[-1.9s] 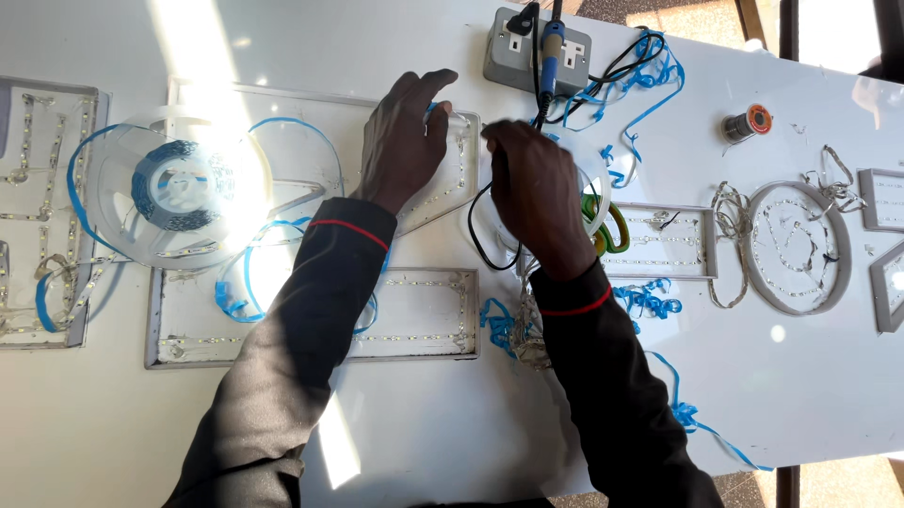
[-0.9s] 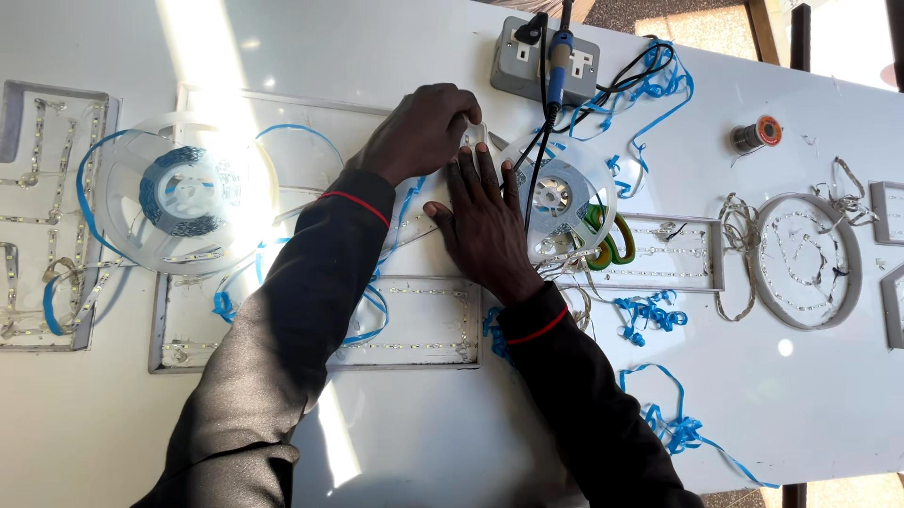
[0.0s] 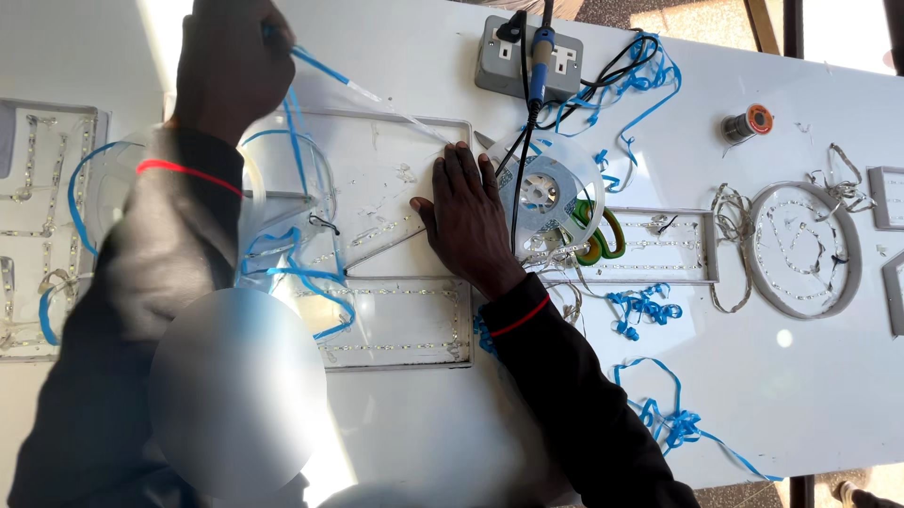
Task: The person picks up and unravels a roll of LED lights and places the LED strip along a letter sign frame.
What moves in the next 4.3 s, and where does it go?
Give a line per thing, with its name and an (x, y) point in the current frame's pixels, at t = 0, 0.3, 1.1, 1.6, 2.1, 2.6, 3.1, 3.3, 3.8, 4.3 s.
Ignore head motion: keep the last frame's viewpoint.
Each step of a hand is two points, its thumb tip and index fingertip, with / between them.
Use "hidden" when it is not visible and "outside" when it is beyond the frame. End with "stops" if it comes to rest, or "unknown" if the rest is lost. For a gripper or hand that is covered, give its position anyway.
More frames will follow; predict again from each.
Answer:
white LED strip: (410, 120) (451, 133) (454, 128) (439, 126) (439, 129) (441, 124) (437, 126) (436, 130) (435, 136) (428, 141)
long blue backing tape ribbon: (290, 254) (332, 305) stops
left hand: (270, 42)/(284, 43) (409, 134)/(451, 108) (432, 120)/(442, 95) (431, 125)/(434, 117) (423, 118)/(419, 117) (438, 115)/(427, 106) (426, 120)/(426, 118) (423, 127)/(422, 126) (417, 129)/(412, 128) (404, 125)/(391, 127)
right hand: (415, 200)/(438, 160) (419, 198)/(437, 160) (446, 152)/(453, 151) (446, 144)/(451, 140) (450, 144)/(450, 128) (453, 148)/(448, 120) (446, 143)/(449, 136) (446, 145)/(447, 147) (456, 142)/(449, 143) (455, 146)/(451, 150)

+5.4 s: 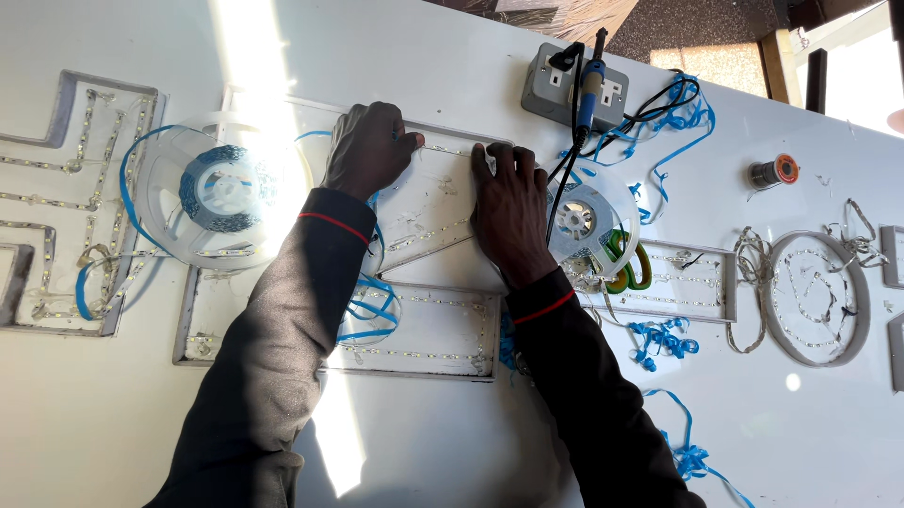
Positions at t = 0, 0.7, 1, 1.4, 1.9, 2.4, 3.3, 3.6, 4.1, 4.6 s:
white LED strip: (446, 150) (408, 143) (365, 140) (321, 130) (374, 143) (348, 136) (354, 109) (349, 130) (319, 130) (290, 126)
long blue backing tape ribbon: (370, 299) (358, 290) (341, 264) (351, 260) (360, 258) stops
left hand: (414, 136)/(403, 137) (391, 135)/(377, 135) (319, 123)/(312, 127) (177, 82)/(159, 93) (342, 139)/(338, 136) (291, 120)/(281, 133) (276, 66)/(269, 86) (264, 107)/(251, 117) (262, 117)/(253, 120) (261, 119)/(257, 123)
right hand: (491, 187)/(477, 153) (458, 195)/(417, 147) (452, 193)/(409, 147) (453, 192)/(412, 141) (449, 192)/(408, 143) (427, 188)/(396, 148) (443, 189)/(416, 149) (437, 188)/(414, 150) (389, 176)/(361, 147) (338, 158)/(310, 138)

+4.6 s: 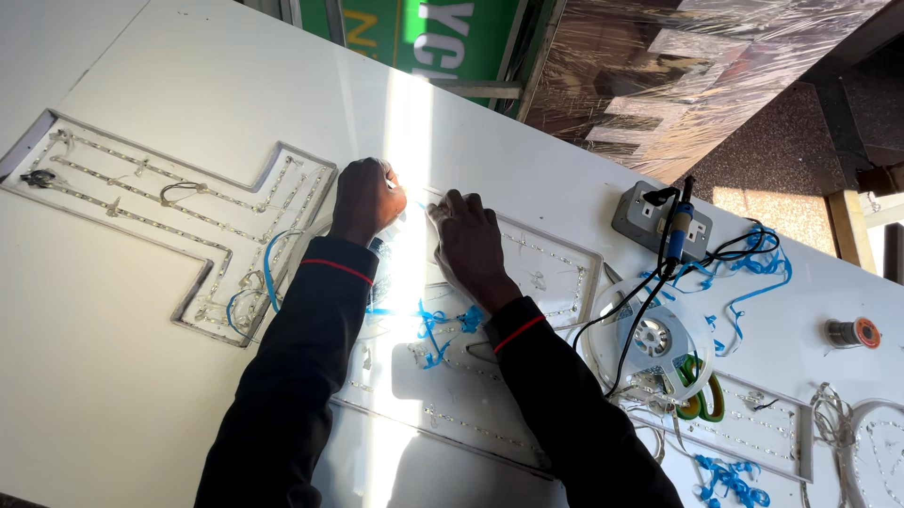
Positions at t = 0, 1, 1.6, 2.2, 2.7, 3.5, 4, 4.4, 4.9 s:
white LED strip: (417, 202) (391, 228) (393, 199) (399, 204) (401, 208) (385, 212) stops
left hand: (393, 192)/(389, 194) (381, 197)/(393, 182) (382, 192)/(386, 189) (379, 190)/(373, 189) (390, 180)/(386, 185) (388, 182)/(390, 169) (388, 190)/(397, 187) (383, 194)/(394, 195) (383, 218)/(391, 191)
right hand: (450, 235)/(431, 214) (422, 249)/(407, 247) (423, 217)/(398, 196) (426, 224)/(404, 203) (423, 212)/(415, 222) (413, 223)/(395, 227) (411, 225)/(393, 229) (392, 226)/(388, 220) (406, 242)/(382, 240)

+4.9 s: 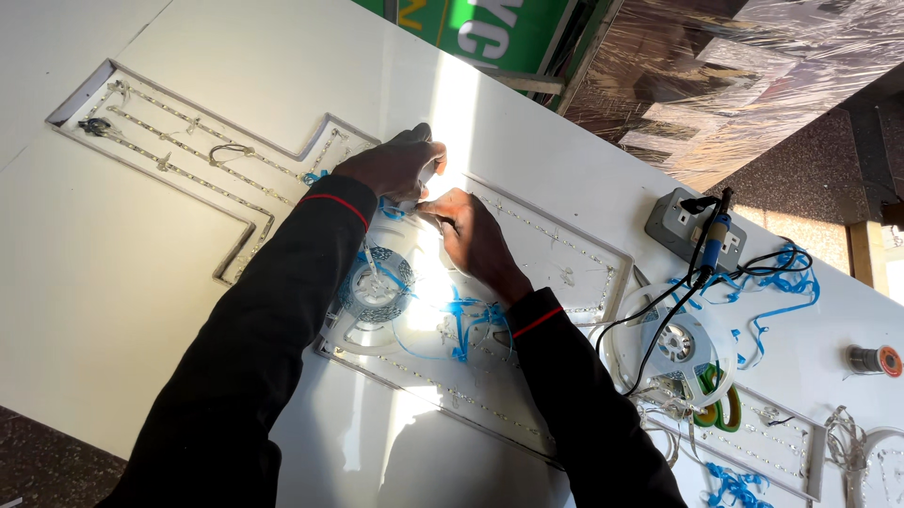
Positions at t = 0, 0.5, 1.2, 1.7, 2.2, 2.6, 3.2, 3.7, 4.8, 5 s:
white LED strip: (422, 190) (424, 193) (412, 217) (409, 208) (407, 209) (418, 217) (417, 210) (424, 210) (446, 228) (446, 230)
left hand: (422, 199)/(433, 172) (407, 205)/(433, 176) (406, 208)/(428, 177) (414, 207)/(415, 201) (406, 212)/(420, 212) (410, 204)/(419, 210) (410, 206)/(416, 214) (411, 209)/(410, 213) (411, 212)/(410, 201) (413, 207)/(411, 197)
right hand: (446, 224)/(422, 219) (412, 226)/(402, 229) (416, 254)/(416, 256) (405, 250)/(406, 250) (385, 231)/(400, 236) (413, 230)/(417, 232) (442, 225)/(436, 223) (443, 219)/(441, 222) (488, 242)/(479, 246) (488, 246)/(479, 248)

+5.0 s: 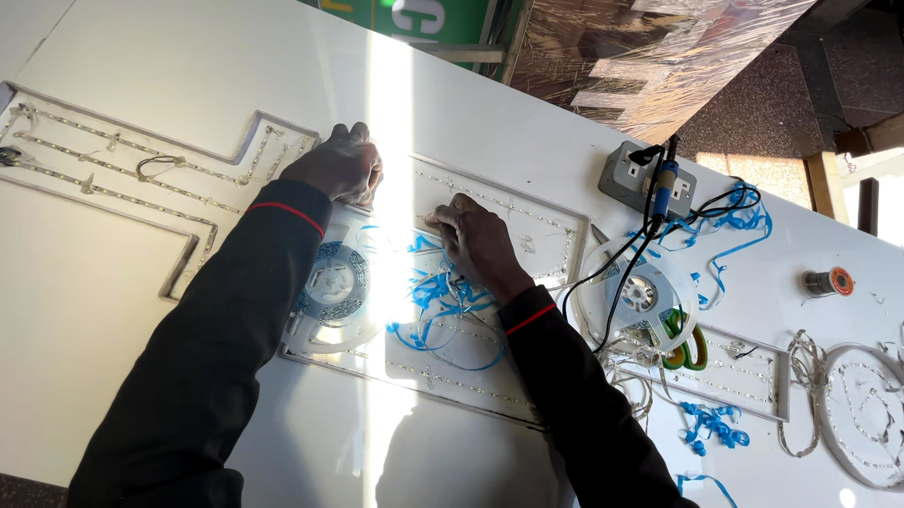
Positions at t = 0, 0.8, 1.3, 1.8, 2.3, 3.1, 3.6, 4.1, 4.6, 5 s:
white LED strip: (400, 216) (431, 221) (469, 236) (505, 248) (509, 252) (478, 248) (470, 252) (467, 259) (469, 273) (474, 270)
long blue backing tape ribbon: (442, 294) (442, 294) (442, 294) (442, 294) (496, 354) (490, 371) stops
left hand: (364, 197)/(360, 187) (379, 197)/(363, 181) (462, 251)/(461, 244) (474, 260)/(469, 244) (467, 243)/(469, 235) (476, 231)/(474, 235) (473, 225)/(472, 230) (472, 236)/(472, 232) (474, 237)/(473, 228) (458, 273)/(464, 255)
right hand: (442, 226)/(434, 229) (492, 246)/(476, 237) (492, 244)/(470, 235) (544, 258)/(530, 254) (526, 327)/(517, 325) (497, 247)/(486, 248) (477, 273)/(469, 261) (477, 274)/(469, 260) (486, 303)/(474, 260) (495, 331)/(483, 285)

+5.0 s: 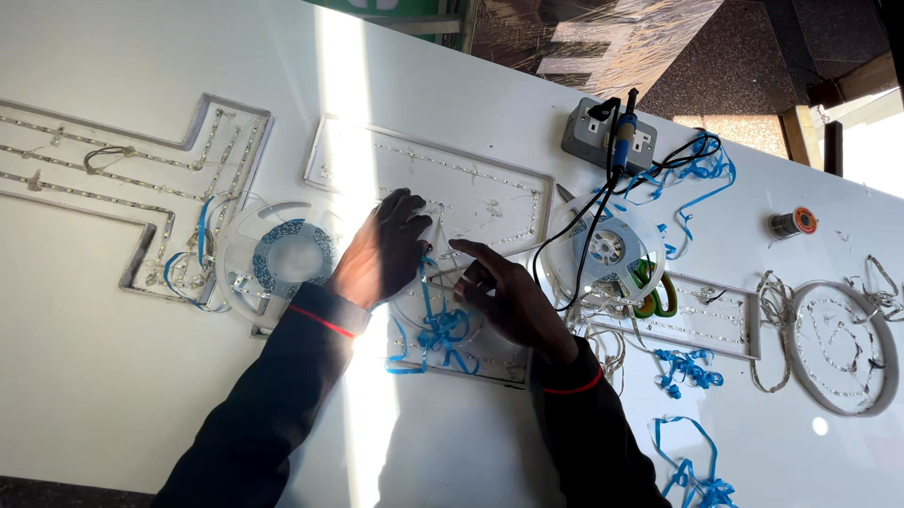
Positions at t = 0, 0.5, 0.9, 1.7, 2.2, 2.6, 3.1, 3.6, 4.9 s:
clear plastic LED reel with blue centre: (294, 258) (294, 258) (294, 258) (294, 258) (294, 258) (294, 258) (289, 264) (267, 266) (221, 270)
white LED strip: (441, 236) (444, 248) (451, 246) (435, 226) (444, 227) (446, 228) (428, 231) (419, 230) (405, 233)
long blue backing tape ribbon: (441, 332) (441, 332) (441, 332) (441, 332) (441, 332) (441, 332) (441, 332) (441, 332) (390, 307)
left hand: (427, 242)/(432, 223) (424, 283)/(422, 283) (450, 231)/(437, 247) (426, 232)/(427, 233) (443, 252)/(443, 233) (447, 256)/(447, 229) (415, 239)/(410, 232) (389, 243)/(396, 244) (358, 247)/(355, 254)
right hand: (463, 292)/(449, 248) (468, 272)/(460, 241) (447, 280)/(457, 228) (442, 224)/(440, 222) (457, 212)/(451, 197) (456, 219)/(449, 210) (448, 226)/(442, 220) stops

